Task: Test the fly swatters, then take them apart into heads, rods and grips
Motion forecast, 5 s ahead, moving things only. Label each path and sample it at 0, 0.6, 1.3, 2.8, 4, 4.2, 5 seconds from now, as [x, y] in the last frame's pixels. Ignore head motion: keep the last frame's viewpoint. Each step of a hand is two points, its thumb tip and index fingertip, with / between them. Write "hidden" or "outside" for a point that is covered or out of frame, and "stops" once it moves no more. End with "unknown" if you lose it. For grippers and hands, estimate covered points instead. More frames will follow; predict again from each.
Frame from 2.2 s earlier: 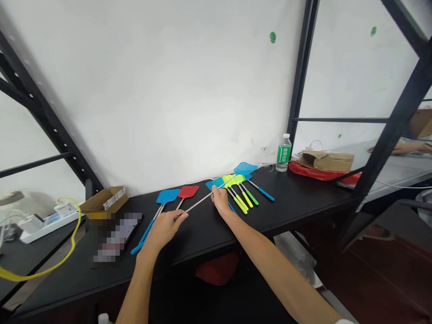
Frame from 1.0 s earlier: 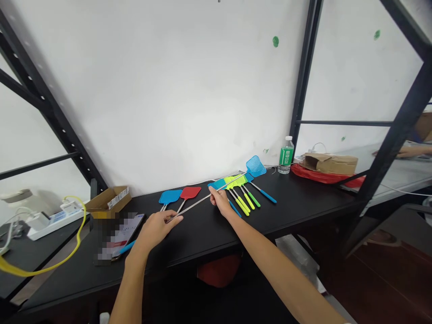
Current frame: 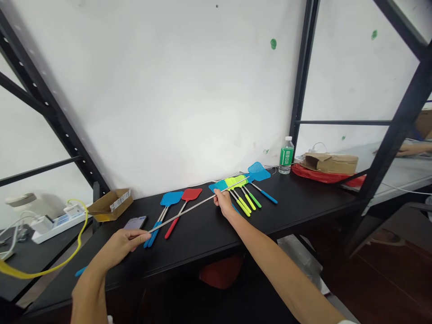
blue telescopic fly swatter: [184, 212] [190, 198] [177, 208] [149, 213] [152, 211] [148, 214] [163, 213]
left hand: [151, 237]/[147, 242] [186, 206]/[188, 210] [171, 206]/[166, 220] [122, 216]/[123, 227] [161, 206]/[161, 216] unknown
right hand: [215, 191]/[216, 200] [215, 186]/[214, 197] [218, 188]/[217, 198] [226, 181]/[217, 191] [231, 183]/[221, 185] stops

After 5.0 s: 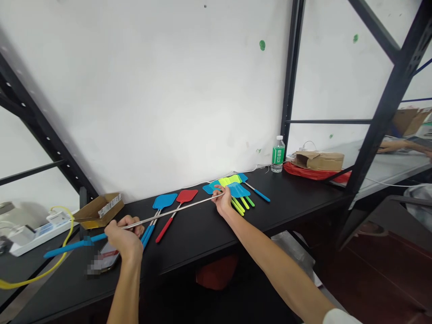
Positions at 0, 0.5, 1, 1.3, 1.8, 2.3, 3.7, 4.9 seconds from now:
blue telescopic fly swatter: [155, 217] [167, 212] [173, 211] [177, 210] [199, 203] [194, 207] [211, 202] [223, 208]
left hand: [119, 218]/[128, 228] [139, 210]/[148, 220] [101, 224]/[114, 228] [110, 220]/[123, 227] [158, 210]/[168, 221] [150, 209]/[153, 219] [205, 216]/[202, 212] [208, 224]/[212, 213]
right hand: [224, 186]/[216, 187] [225, 185]/[216, 187] [225, 187]/[217, 188] [225, 187]/[217, 187] [222, 186]/[214, 188] [223, 186]/[215, 187] [206, 187]/[200, 194] [211, 233]/[207, 227]

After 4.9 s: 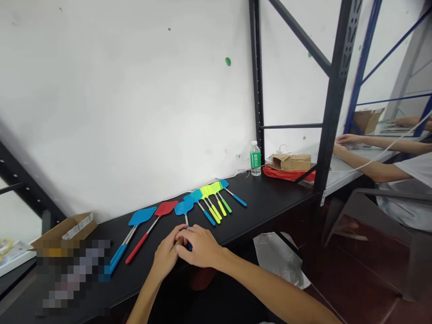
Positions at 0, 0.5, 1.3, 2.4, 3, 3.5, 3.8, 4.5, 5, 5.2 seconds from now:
blue telescopic fly swatter: [186, 221] [189, 215] [192, 213] stops
red telescopic fly swatter: [151, 229] [151, 229] [158, 232] [192, 222] [190, 222] [187, 223] [188, 225] [191, 224] [191, 219] [192, 218]
left hand: [181, 238]/[186, 226] [179, 240]/[187, 228] [153, 242]/[154, 240] [187, 233]/[190, 233] [181, 236]/[180, 248] [174, 240]/[170, 253] [182, 237]/[185, 239] [172, 242]/[174, 248] [172, 236]/[173, 236] [175, 236]/[176, 238]
right hand: [180, 248]/[177, 241] [189, 241]/[188, 234] [189, 240]/[189, 232] [195, 209]/[190, 219] [205, 197]/[201, 205] [211, 193]/[207, 200] [207, 196]/[203, 203] [228, 183]/[228, 189] [213, 190]/[207, 197] [206, 195]/[203, 209]

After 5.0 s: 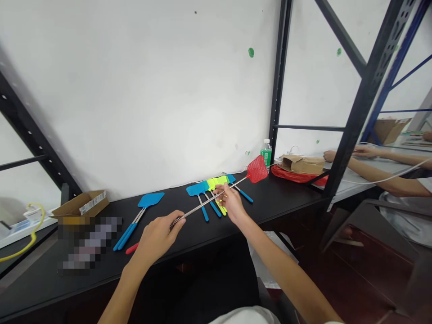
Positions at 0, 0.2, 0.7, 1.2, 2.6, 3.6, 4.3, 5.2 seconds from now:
red telescopic fly swatter: [201, 206] [202, 205] [203, 204] [214, 197] [187, 195] [173, 202] [178, 207] [193, 199]
left hand: [182, 220]/[182, 221] [186, 221]/[185, 222] [169, 222]/[165, 231] [170, 221]/[172, 219] [162, 206]/[170, 206] [115, 208]/[132, 208] [88, 221]/[94, 232] [94, 211]/[105, 219]
right hand: [225, 182]/[218, 188] [218, 186]/[212, 198] [243, 173]/[241, 182] [242, 175]/[237, 183] [236, 178]/[232, 180] [263, 175]/[257, 171] [275, 174]/[261, 175] [265, 170]/[251, 174]

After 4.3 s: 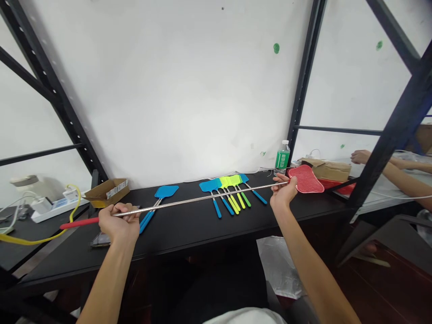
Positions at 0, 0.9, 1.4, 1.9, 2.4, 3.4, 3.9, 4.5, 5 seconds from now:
red telescopic fly swatter: [196, 200] [210, 193] [214, 193] [223, 194] [228, 193] [236, 195] [242, 193] [241, 193] [232, 196]
left hand: [117, 204]/[122, 213] [123, 195]/[132, 203] [124, 194]/[128, 203] [157, 196]/[156, 210] [176, 202]/[168, 221] [189, 202]/[181, 225] [196, 210]/[197, 226] [200, 213]/[198, 222] [214, 212]/[213, 226]
right hand: [296, 176]/[279, 176] [286, 171]/[269, 174] [285, 174]/[269, 177] [274, 177]/[261, 182] [274, 175]/[262, 181] [276, 177]/[260, 182] [279, 171]/[265, 179] [272, 172]/[260, 181] [246, 180]/[232, 191]

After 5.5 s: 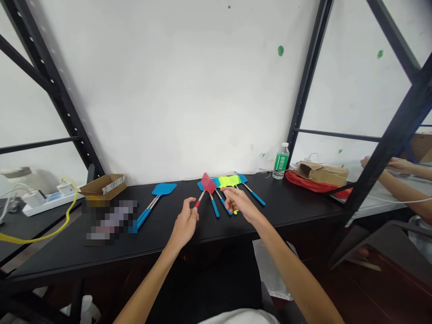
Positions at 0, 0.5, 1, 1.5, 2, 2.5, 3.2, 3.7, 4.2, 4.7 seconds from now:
red telescopic fly swatter: [202, 195] [203, 199] [192, 197] [198, 199] [201, 199] stops
left hand: [197, 207]/[197, 201] [204, 213]/[207, 207] [205, 215]/[199, 200] [208, 222]/[208, 208] [206, 221]/[208, 211] [207, 221]/[208, 211] [206, 220]/[206, 218] [206, 220]/[206, 217] [205, 220]/[207, 213] [206, 220]/[208, 214]
right hand: [224, 191]/[220, 192] [220, 199]/[217, 198] [213, 218]/[211, 216] [213, 217]/[211, 210] [213, 214]/[215, 202] [212, 216]/[211, 208] [211, 219]/[215, 222] [212, 218]/[213, 217] [212, 218]/[212, 211] [212, 218]/[211, 213]

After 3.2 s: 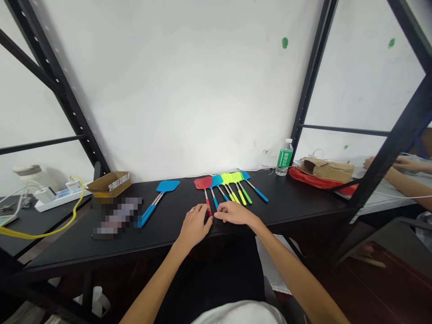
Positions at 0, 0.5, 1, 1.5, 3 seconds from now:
right hand: [215, 215]/[219, 218] [216, 214]/[217, 213] [216, 213]/[216, 207] [215, 214]/[215, 209] [216, 212]/[216, 211]

